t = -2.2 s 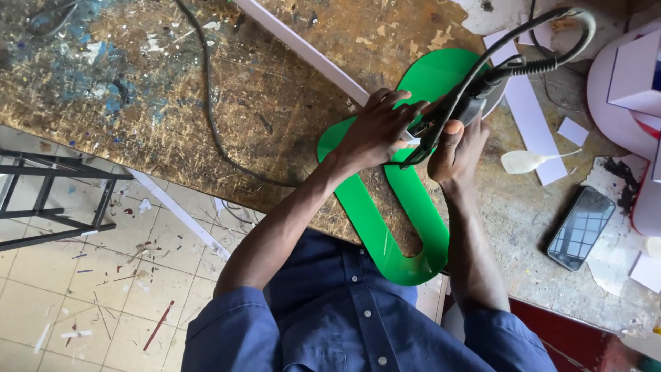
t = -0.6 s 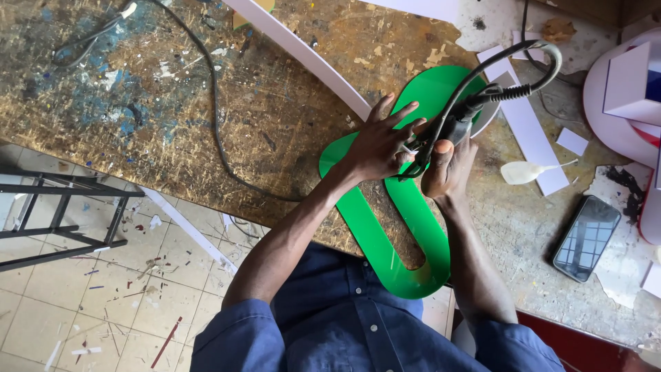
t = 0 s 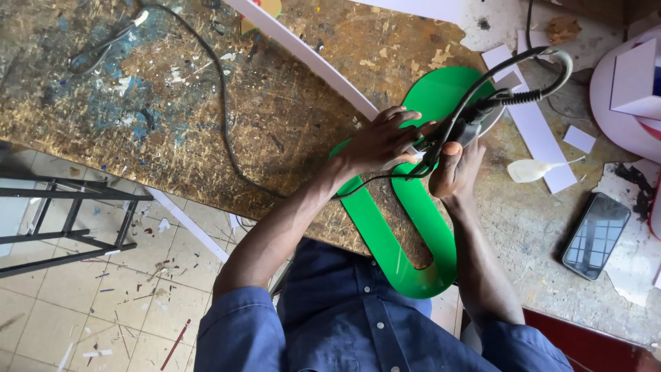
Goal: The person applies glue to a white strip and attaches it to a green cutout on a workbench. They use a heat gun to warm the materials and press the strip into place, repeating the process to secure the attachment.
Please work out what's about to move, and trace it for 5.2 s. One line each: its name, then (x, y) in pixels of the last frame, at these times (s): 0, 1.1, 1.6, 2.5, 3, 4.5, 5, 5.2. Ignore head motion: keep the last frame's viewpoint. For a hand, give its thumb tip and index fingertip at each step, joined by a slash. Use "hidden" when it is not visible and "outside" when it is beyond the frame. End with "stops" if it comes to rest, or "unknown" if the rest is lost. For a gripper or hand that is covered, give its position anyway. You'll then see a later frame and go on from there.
black corded hair straightener: (459, 132) (459, 135) (464, 124) (182, 114) (189, 110) stops
green acrylic cutout: (401, 184) (401, 184) (401, 184) (401, 184) (401, 184) (415, 211) stops
long bent white strip: (367, 109) (361, 102) (354, 109) (333, 104) (333, 102) (347, 97) stops
left hand: (421, 160)/(428, 129) (422, 161)/(433, 114) (409, 155)/(426, 112) (301, 155)/(300, 150) (365, 145)/(399, 120) (398, 146)/(418, 152) (405, 158)/(415, 161) (402, 160)/(411, 166)
right hand: (446, 141)/(443, 128) (452, 154)/(446, 126) (463, 141)/(450, 116) (208, 138)/(173, 136) (474, 158)/(511, 142) (436, 189)/(433, 181) (431, 196)/(431, 182) (436, 198)/(430, 182)

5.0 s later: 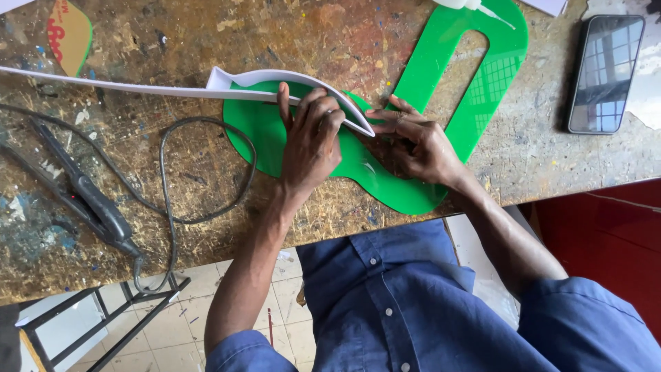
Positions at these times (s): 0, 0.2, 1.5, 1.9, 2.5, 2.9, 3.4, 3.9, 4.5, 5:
small white glue bottle: (456, 3) (456, 3) hidden (400, 12) (396, 11) (390, 11) (322, 59) (317, 82) stops
left hand: (332, 118)/(342, 118) (332, 120)/(342, 124) (322, 126)/(335, 125) (328, 124)/(341, 126) (319, 130)/(349, 123) (326, 132)/(347, 131) (340, 137)/(345, 128) (334, 144)/(338, 140) (337, 146)/(328, 145) (336, 136)/(326, 137)

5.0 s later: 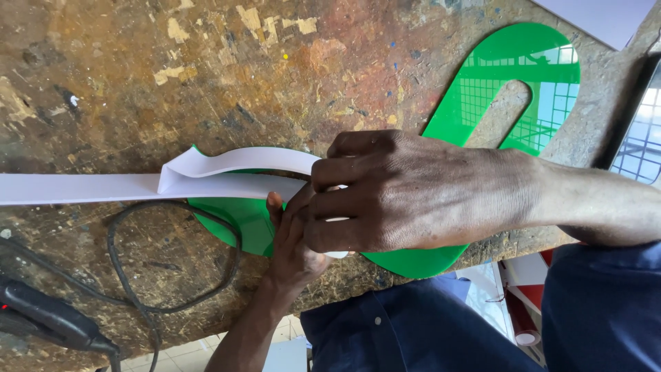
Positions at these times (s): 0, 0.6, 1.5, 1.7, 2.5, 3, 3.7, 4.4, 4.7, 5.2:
green acrylic cutout: (386, 250) (386, 250) (386, 250) (386, 250) (386, 250) (413, 234) (394, 239) stops
long bent white strip: (181, 186) (181, 186) (177, 167) (178, 163) (184, 169) (221, 221) (216, 226) (218, 207) stops
small white glue bottle: (337, 251) (338, 248) (416, 12) (432, 28) (431, 48) stops
left hand: (341, 214)/(330, 218) (341, 220)/(332, 215) (322, 169)/(343, 172) (308, 156)/(345, 165) (335, 158)/(350, 169) (332, 173)/(372, 171) (361, 187)/(370, 184) (350, 177)/(371, 187) (357, 185)/(374, 182) (347, 177)/(373, 187)
right hand: (320, 234)/(306, 235) (315, 233)/(317, 227) (391, 36)/(419, 13) (414, 50)/outside (412, 200)/(409, 187) (437, 191)/(441, 158) (401, 198)/(392, 179) (403, 180)/(409, 174) (400, 185)/(407, 176) (404, 186)/(412, 179)

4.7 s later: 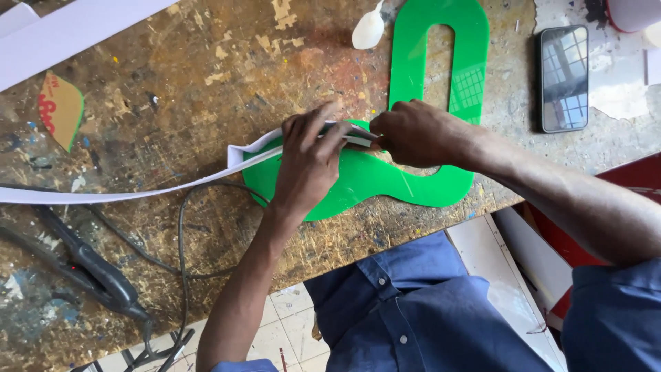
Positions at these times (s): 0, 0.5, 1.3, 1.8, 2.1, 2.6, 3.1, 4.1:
long bent white strip: (240, 166) (239, 162) (237, 152) stops
left hand: (340, 139)/(348, 125) (332, 134)/(348, 129) (338, 124)/(334, 131) stops
right hand: (376, 146)/(383, 143) (378, 144)/(386, 142) (381, 142)/(389, 143) (376, 141)/(381, 142) (378, 144)/(375, 132) (370, 143)/(358, 117) stops

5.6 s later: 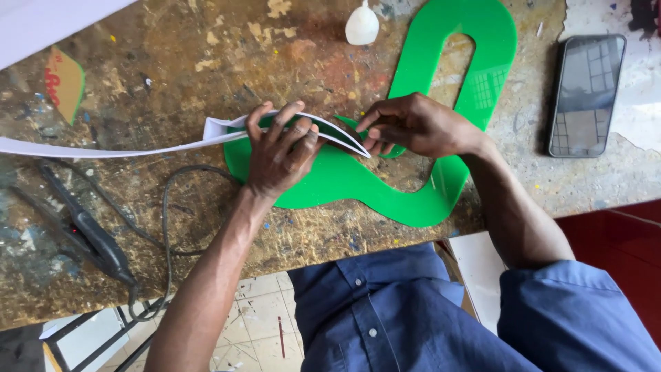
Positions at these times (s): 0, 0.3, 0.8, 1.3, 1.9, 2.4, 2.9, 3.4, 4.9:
long bent white strip: (219, 139) (226, 139) (224, 141) (219, 143) (217, 143) (219, 140) (222, 136) (222, 135) (214, 124)
left hand: (321, 132)/(317, 134) (324, 132)/(321, 133) (324, 131)/(319, 134) (321, 129)/(316, 136) (320, 130)/(317, 135) (319, 131)/(318, 137) (320, 128)/(319, 133) (319, 127)/(319, 130) (276, 119)/(276, 122)
right hand: (375, 137)/(359, 133) (471, 81)/(370, 62) (362, 144)/(361, 137) (356, 150)/(353, 139) (353, 149)/(345, 134) (347, 158)/(342, 136) (351, 152)/(352, 131) (357, 148)/(341, 118) (348, 145)/(337, 138)

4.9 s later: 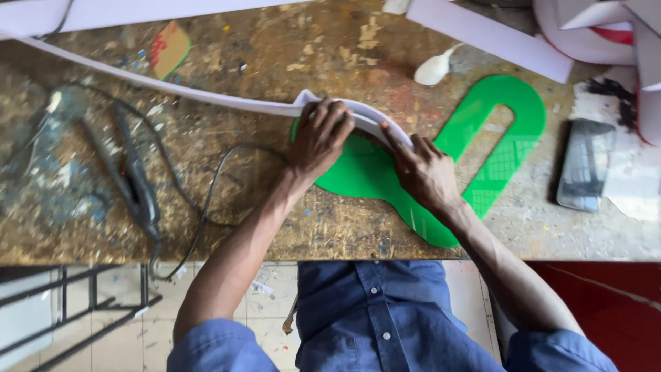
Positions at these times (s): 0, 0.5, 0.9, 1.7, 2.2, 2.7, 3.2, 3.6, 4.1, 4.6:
small white glue bottle: (432, 70) (432, 70) (432, 70) (432, 70) (435, 69) (461, 72) (432, 142) (403, 133) (401, 130) (408, 132)
left hand: (350, 118)/(349, 120) (351, 118)/(356, 117) (355, 119)/(359, 112) (360, 120)/(362, 116) (358, 122)/(363, 117) (360, 129)/(359, 125) (359, 136)/(360, 131) (357, 140)/(359, 133) stops
right hand: (399, 155)/(392, 147) (398, 147)/(388, 125) (398, 139)/(387, 126) (424, 128)/(417, 111) (423, 80)/(441, 50) (450, 82)/(472, 62) (432, 149)/(433, 133) (418, 130)/(402, 134) (416, 126)/(400, 129) (428, 131)/(407, 131)

